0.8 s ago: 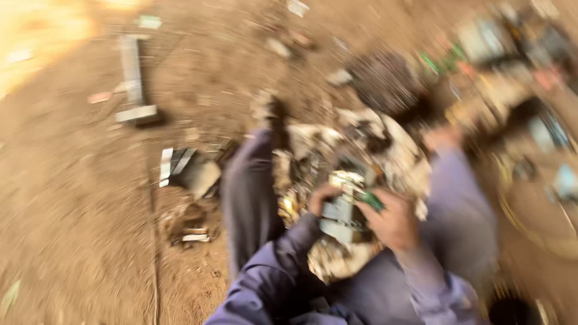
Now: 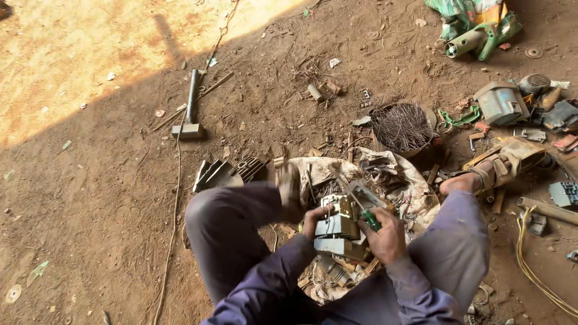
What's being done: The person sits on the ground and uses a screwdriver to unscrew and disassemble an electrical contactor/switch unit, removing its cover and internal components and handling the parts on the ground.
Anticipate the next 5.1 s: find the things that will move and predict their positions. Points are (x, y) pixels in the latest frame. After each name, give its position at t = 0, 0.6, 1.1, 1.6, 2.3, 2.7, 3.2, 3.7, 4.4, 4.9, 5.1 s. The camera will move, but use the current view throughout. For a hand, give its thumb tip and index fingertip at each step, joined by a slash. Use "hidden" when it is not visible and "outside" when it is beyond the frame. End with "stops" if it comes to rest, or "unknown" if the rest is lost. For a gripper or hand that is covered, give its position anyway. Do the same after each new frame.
grey and cream electrical contactor: (339, 227) (358, 239) (344, 241) (342, 244) (335, 250) (340, 248) (346, 243) (354, 235) (368, 228) (372, 231) (373, 234)
green-handled screwdriver: (362, 210) (381, 218) (362, 220) (362, 225) (376, 210) (366, 217) (383, 212) (379, 213) (401, 211) (408, 214) (407, 215)
left hand: (329, 207)/(341, 213) (354, 221)/(360, 220) (338, 226)/(345, 227) (337, 225)/(346, 224) (328, 227)/(335, 224) (334, 231)/(341, 227) (346, 228)/(348, 221) (348, 221)/(348, 207) (353, 231)/(357, 212) stops
right hand: (360, 223)/(365, 215) (379, 235)/(381, 227) (366, 231)/(368, 223) (364, 241)/(372, 237) (368, 223)/(372, 219) (368, 227)/(375, 223) (374, 221)/(377, 228) (375, 230)/(372, 236) (382, 230)/(383, 218) (389, 234)/(387, 218) (393, 236)/(389, 225)

